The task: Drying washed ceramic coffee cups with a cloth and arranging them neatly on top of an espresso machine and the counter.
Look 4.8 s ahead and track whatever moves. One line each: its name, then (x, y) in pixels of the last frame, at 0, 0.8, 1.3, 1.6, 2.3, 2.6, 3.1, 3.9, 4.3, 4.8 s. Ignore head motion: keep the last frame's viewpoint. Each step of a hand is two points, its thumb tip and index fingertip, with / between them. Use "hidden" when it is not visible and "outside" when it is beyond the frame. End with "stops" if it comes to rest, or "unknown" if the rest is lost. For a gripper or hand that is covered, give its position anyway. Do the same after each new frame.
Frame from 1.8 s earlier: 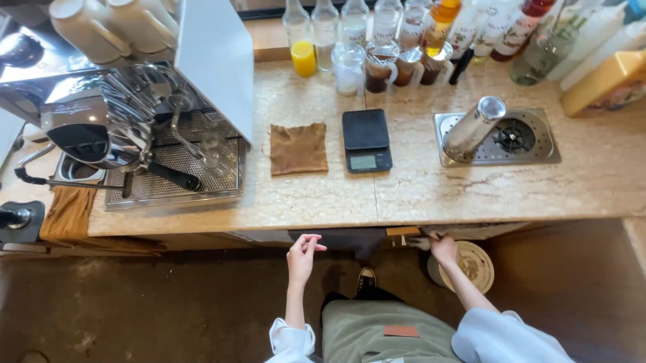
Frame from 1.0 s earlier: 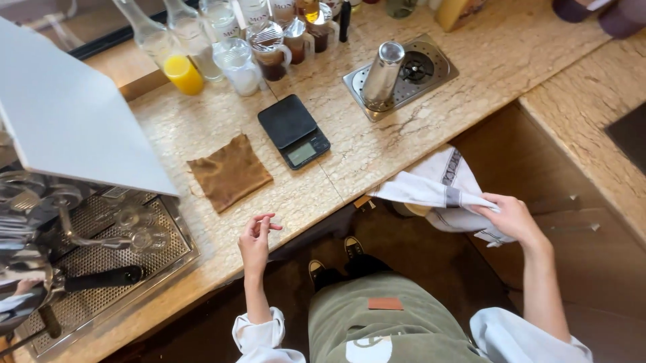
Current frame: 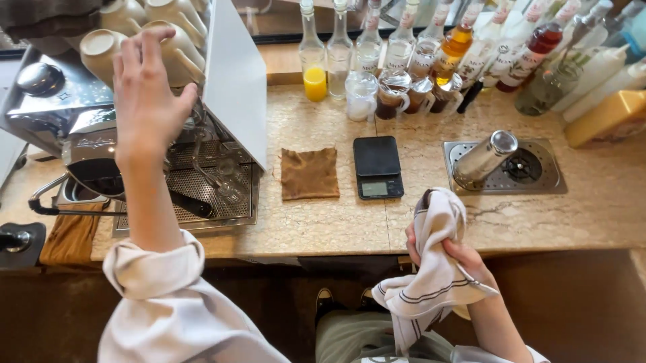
white striped towel: (432, 264) (397, 241) (339, 170) (368, 194) (380, 210) (439, 187) (368, 213) (372, 243) (400, 203) (405, 202)
cream ceramic mug: (178, 54) (172, 40) (293, 145) (324, 166) (333, 173) (352, 197) (362, 199) (368, 198) (386, 191) (375, 197)
left hand: (189, 88)/(171, 38) (190, 59)/(172, 6) (286, 133)/(308, 112) (330, 146)/(338, 139) (340, 167)/(340, 147) (358, 171)/(365, 168) (374, 205)/(361, 172) (381, 209)/(369, 175) (351, 185)/(355, 150) (379, 191)/(380, 167)
right hand: (445, 238)/(411, 226) (405, 214)/(393, 207) (328, 171)/(340, 164) (339, 194)/(344, 196) (375, 197)/(371, 188) (372, 194)/(371, 185) (366, 175)/(375, 170) (361, 182)/(371, 175) (380, 180)/(394, 163) (391, 202)/(407, 195)

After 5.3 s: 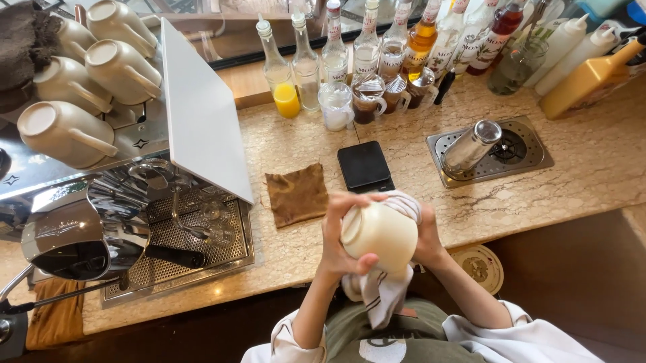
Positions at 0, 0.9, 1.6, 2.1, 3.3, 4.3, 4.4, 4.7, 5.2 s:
white striped towel: (389, 267) (424, 232) (401, 233) (376, 249) (444, 228) (439, 228) (436, 230) (423, 225) (417, 232)
cream ceramic mug: (380, 237) (359, 214) (350, 221) (344, 214) (318, 217) (320, 212) stops
cream ceramic mug: (65, 133) (65, 133) (65, 133) (65, 133) (65, 133) (65, 133) (65, 133) (65, 133) (85, 128)
left hand: (382, 264)/(367, 203) (377, 226)/(346, 188) (376, 244)/(337, 196) (366, 238)/(328, 192) (342, 225)/(312, 220) (346, 230)/(315, 212) (351, 237)/(308, 206) (195, 184)/(148, 170) (111, 150)/(61, 101)
right hand: (381, 225)/(399, 204) (389, 248)/(395, 244) (414, 171)/(405, 190) (369, 199)/(354, 193) (442, 190)/(445, 206) (450, 196)/(444, 191) (446, 194)/(440, 189) (433, 186)/(428, 180) (426, 199)/(421, 190)

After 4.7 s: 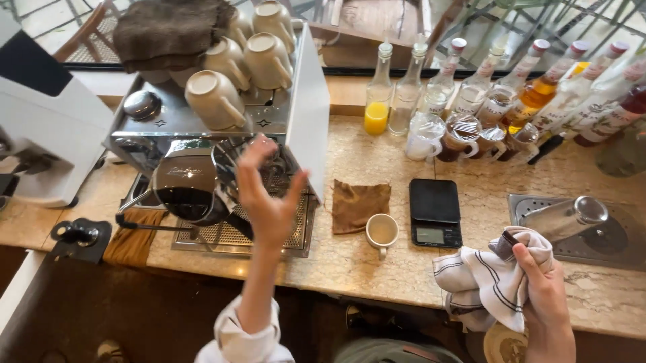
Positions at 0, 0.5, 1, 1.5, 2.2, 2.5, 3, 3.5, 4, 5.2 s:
white striped towel: (492, 280) (481, 285) (484, 291) (486, 314) outside (522, 345) outside outside (514, 326) (428, 322)
cream ceramic mug: (214, 99) (222, 97) (211, 90) (342, 227) (468, 330) (453, 332) (432, 329) (457, 335) (443, 327) (401, 299)
left hand: (305, 170)/(271, 146) (235, 120)/(215, 71) (235, 104)/(196, 63) (306, 208)/(346, 196) (481, 320)/(473, 308) (471, 325)/(454, 313) (445, 320)/(433, 308) (471, 335)/(458, 313) (457, 318)/(444, 309) (397, 269)/(410, 262)
right hand: (516, 245)/(511, 237) (503, 255)/(498, 244) (508, 263)/(506, 252) (521, 282)/(504, 284) (475, 349)/(467, 338) (458, 339)/(450, 321) (461, 353)/(453, 345) outside (430, 362)/(456, 349) (425, 291)/(417, 282)

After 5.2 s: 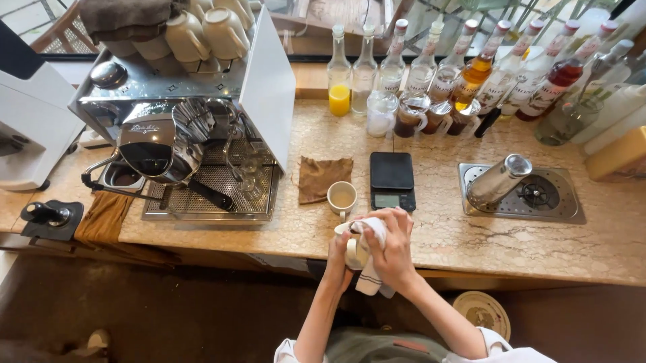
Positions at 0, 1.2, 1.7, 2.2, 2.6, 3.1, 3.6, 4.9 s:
white striped towel: (370, 257) (358, 223) (355, 241) (352, 276) (368, 273) (371, 272) (364, 270) (382, 246)
cream ceramic mug: (353, 248) (344, 225) (343, 249) (341, 236) (329, 241) (339, 250) (328, 256) (310, 212)
left hand: (348, 219)/(362, 216) (322, 205)/(343, 202) (329, 208)/(342, 211) (290, 206)/(327, 215) (291, 206)/(322, 218) (319, 251)/(319, 243) (310, 263)/(308, 270) (311, 226)/(313, 230)
right hand: (366, 229)/(362, 225) (351, 201)/(355, 218) (349, 234)/(348, 242) (358, 201)/(340, 214) (344, 233)/(355, 247) (345, 248)/(356, 244) (332, 250)/(342, 243) (359, 214)/(371, 225)

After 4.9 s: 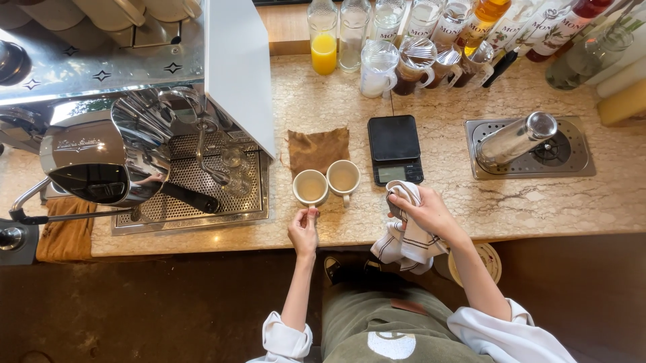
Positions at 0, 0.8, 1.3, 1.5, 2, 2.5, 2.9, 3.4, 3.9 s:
white striped towel: (407, 234) (407, 231) (399, 195) (390, 198) (393, 175) (392, 167) (396, 162) (451, 176) (426, 198)
cream ceramic mug: (172, 8) (172, 8) (172, 8) (172, 8) outside outside outside (392, 132) (393, 173)
left hand: (314, 205)/(317, 209) (315, 199)/(317, 203) (240, 42)/(217, 40) outside outside outside outside (397, 140)/(386, 110) (395, 160)/(390, 154)
right hand: (376, 200)/(390, 210) (372, 198)/(384, 208) (405, 146)/(394, 166) (400, 147)/(379, 160) (389, 122)/(381, 142) (383, 122)/(375, 138) (398, 109)/(392, 129) (382, 161)/(384, 152) (403, 191)/(403, 191)

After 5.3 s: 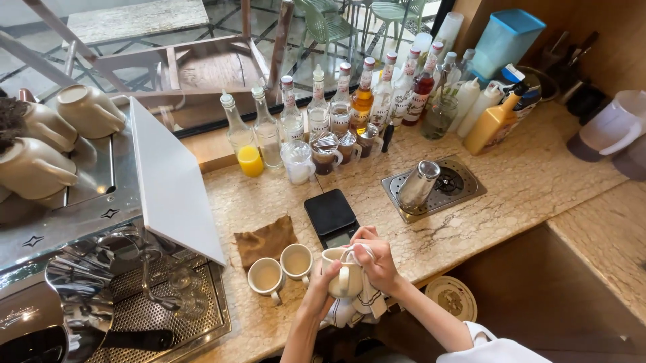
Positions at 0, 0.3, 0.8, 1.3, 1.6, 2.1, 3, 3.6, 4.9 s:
white striped towel: (361, 297) (368, 299) (412, 280) (451, 307) (462, 316) (437, 346) (385, 310) (379, 287) (399, 290)
cream ceramic mug: (341, 272) (341, 279) (390, 268) (397, 287) (440, 297) (418, 308) (371, 289) (331, 289) (361, 267)
left hand: (340, 261)/(351, 248) (324, 261)/(343, 260) (381, 267)/(358, 237) (369, 273)/(379, 267) (370, 282)/(400, 261) (351, 304)/(385, 272) (344, 261)/(369, 262) (316, 253)/(341, 264) (337, 241)/(365, 247)
right hand: (355, 244)/(340, 256) (357, 252)/(355, 272) (396, 239)/(398, 261) (448, 289)/(434, 295) (481, 294)/(447, 290) (407, 268)/(388, 277) (376, 286)/(361, 279) (353, 294)/(339, 289) (378, 288)/(368, 284)

